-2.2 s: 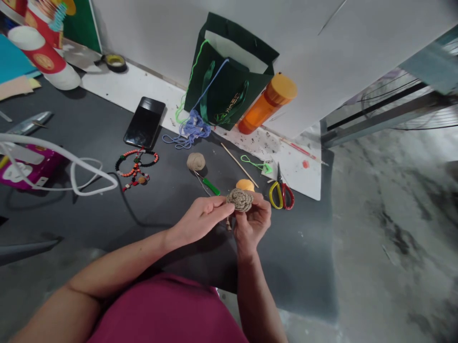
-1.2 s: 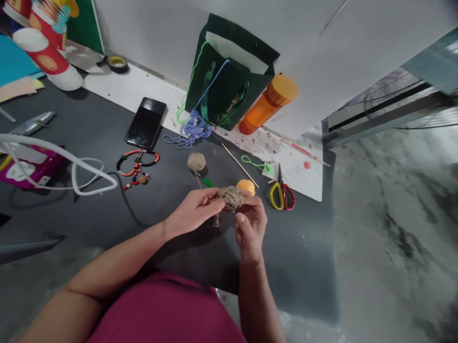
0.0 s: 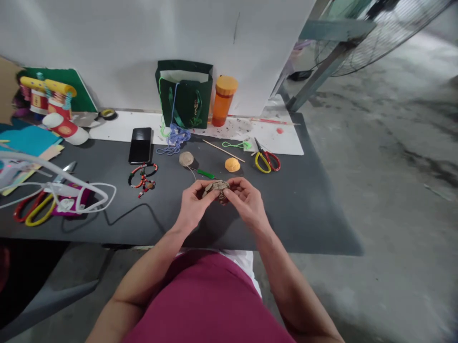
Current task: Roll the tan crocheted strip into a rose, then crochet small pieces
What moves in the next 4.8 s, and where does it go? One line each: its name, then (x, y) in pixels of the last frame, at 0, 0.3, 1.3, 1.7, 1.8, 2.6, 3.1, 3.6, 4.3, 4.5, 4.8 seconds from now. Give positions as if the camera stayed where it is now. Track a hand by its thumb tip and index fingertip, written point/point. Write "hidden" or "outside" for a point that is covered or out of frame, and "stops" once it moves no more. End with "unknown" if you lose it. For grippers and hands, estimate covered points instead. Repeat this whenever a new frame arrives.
tan crocheted strip: (218, 189) (222, 193) (223, 180) (221, 177) (220, 178) (217, 180) (213, 182) (211, 183) (211, 180) (211, 180) (212, 185)
left hand: (221, 190)/(218, 186) (223, 194)/(225, 189) (217, 187)/(220, 181) (212, 186)/(217, 180) (211, 184)/(217, 180) (209, 188)/(212, 180) (206, 187)/(209, 183) (204, 190)/(207, 183) (213, 187)/(208, 178) (209, 186)/(207, 178) (209, 188)/(213, 181)
right hand: (220, 190)/(225, 186) (223, 193)/(228, 192) (229, 176)/(226, 181) (226, 177)/(225, 179) (225, 177)/(224, 179) (223, 178)/(223, 182) (218, 180)/(220, 184) (216, 181)/(219, 185) (216, 183)/(219, 190) (214, 185)/(218, 191) (210, 187)/(214, 176)

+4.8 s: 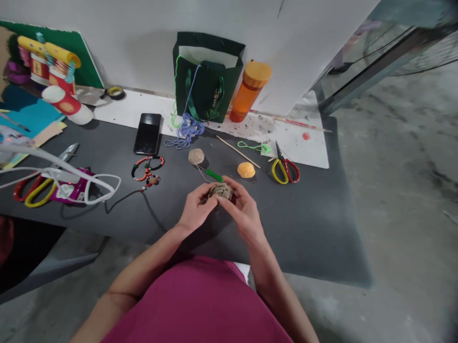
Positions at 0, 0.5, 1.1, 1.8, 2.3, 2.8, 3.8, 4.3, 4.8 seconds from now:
tan crocheted strip: (221, 192) (226, 190) (224, 189) (218, 186) (221, 185) (219, 187) (221, 188) (222, 188) (226, 183)
left hand: (218, 195)/(223, 187) (217, 194)/(224, 186) (217, 197)/(219, 186) (216, 190)/(216, 181) (219, 196)/(214, 177) (217, 193)/(214, 176) (217, 194)/(217, 179) (215, 194)/(216, 181) (224, 188)/(224, 178)
right hand: (219, 196)/(224, 183) (229, 187)/(229, 184) (227, 187)/(230, 185) (221, 191)/(226, 189) (226, 189)/(232, 193) (221, 192)/(226, 189) (221, 191)/(224, 186) (222, 191)/(226, 187) (227, 183)/(226, 181)

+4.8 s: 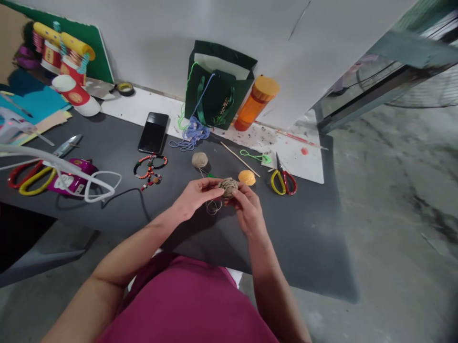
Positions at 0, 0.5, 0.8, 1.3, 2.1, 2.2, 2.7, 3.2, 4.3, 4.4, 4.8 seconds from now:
tan crocheted strip: (228, 188) (233, 190) (231, 187) (223, 184) (224, 185) (222, 184) (223, 186) (224, 187) (222, 193) (223, 193) (218, 187)
left hand: (226, 192)/(226, 183) (225, 193)/(232, 183) (230, 187)/(225, 181) (227, 183)/(226, 176) (227, 183)/(222, 180) (226, 182)/(221, 179) (226, 189)/(225, 179) (227, 180)/(220, 182) (226, 180)/(221, 182) (226, 180)/(222, 182) (215, 172)/(211, 176)
right hand: (229, 188)/(228, 186) (237, 188)/(232, 186) (238, 182)/(234, 182) (228, 185)/(228, 178) (228, 187)/(231, 180) (227, 187)/(230, 182) (227, 188)/(229, 180) (223, 190)/(225, 177) (225, 197)/(224, 183) (225, 197)/(223, 184) (236, 195)/(232, 192)

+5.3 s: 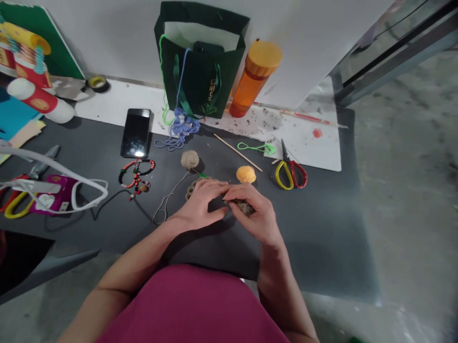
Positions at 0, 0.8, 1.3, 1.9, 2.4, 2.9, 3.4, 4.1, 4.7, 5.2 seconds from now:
tan crocheted strip: (218, 198) (185, 198) (213, 205) (217, 223) (214, 226) (210, 229) (175, 204) (184, 209) (178, 207) (177, 207)
left hand: (224, 204)/(235, 192) (234, 198)/(231, 216) (232, 213)/(246, 210) (223, 224)/(239, 225) (230, 190)/(220, 197) (225, 199)/(224, 198) (225, 196)/(228, 194) (224, 193)/(219, 193) (225, 196)/(224, 193) (231, 198)/(225, 193)
right hand: (231, 200)/(223, 202) (238, 203)/(232, 200) (253, 196)/(229, 194) (253, 195)/(253, 173) (229, 210)/(230, 178) (221, 201)/(228, 189) (228, 199)/(230, 196) (231, 197)/(231, 189) (226, 193)/(230, 187) (230, 192)/(234, 189)

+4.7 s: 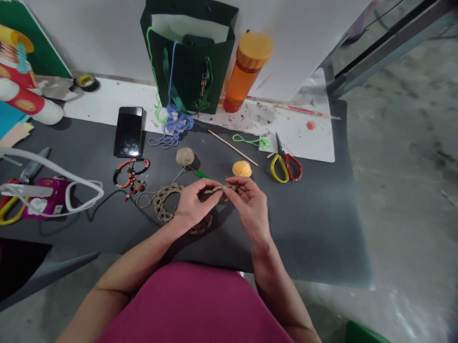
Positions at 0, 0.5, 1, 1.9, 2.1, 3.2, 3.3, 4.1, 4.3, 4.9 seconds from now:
tan crocheted strip: (174, 205) (174, 205) (177, 215) (173, 209) stops
left hand: (221, 191)/(220, 189) (227, 194)/(221, 189) (227, 202)/(223, 198) (230, 202)/(233, 203) (228, 198)/(229, 207) (230, 206)/(231, 198) (228, 203)/(229, 195) (229, 202)/(230, 199) (227, 201)/(230, 199) (227, 197)/(234, 187)
right hand: (222, 189)/(226, 183) (226, 188)/(230, 184) (227, 198)/(227, 192) (228, 201)/(221, 193) (226, 200)/(222, 192) (227, 203)/(225, 194) (228, 200)/(226, 193) (230, 203)/(230, 198) (229, 198)/(227, 196) (227, 199)/(231, 195)

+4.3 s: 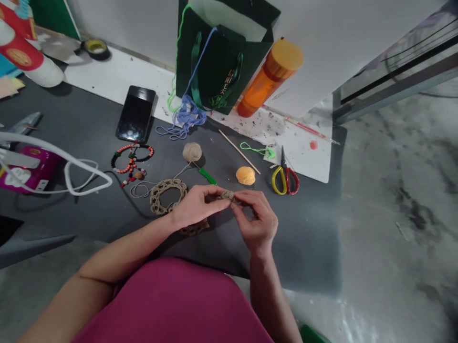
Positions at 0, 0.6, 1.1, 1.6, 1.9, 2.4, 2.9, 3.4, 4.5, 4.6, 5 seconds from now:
left hand: (231, 203)/(232, 202) (232, 199)/(239, 191) (230, 204)/(236, 187) (231, 204)/(235, 191) (232, 202)/(237, 189) (230, 203)/(240, 189) (227, 205)/(238, 183) (233, 206)/(238, 190) (229, 205)/(235, 176) stops

